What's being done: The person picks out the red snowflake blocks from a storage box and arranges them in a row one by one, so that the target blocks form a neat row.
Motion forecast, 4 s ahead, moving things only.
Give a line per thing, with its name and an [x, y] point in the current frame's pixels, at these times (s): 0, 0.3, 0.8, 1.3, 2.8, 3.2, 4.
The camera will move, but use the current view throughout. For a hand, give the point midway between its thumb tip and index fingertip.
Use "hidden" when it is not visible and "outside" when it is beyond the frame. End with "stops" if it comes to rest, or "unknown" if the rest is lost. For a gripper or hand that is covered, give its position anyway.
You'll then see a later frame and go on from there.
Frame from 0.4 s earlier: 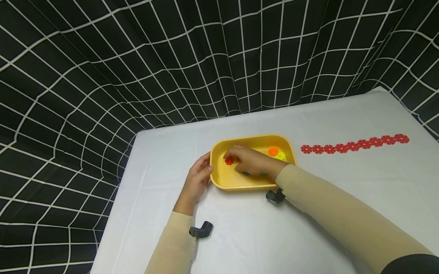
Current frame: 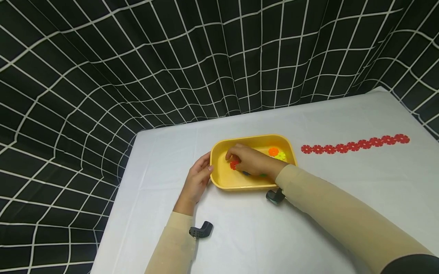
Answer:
red snowflake block: [235, 164] [233, 162] [231, 159] [239, 155] [298, 146] [318, 140] hidden
right hand: [235, 164] [236, 164] [234, 158] [242, 153] [301, 143] [322, 136] unknown

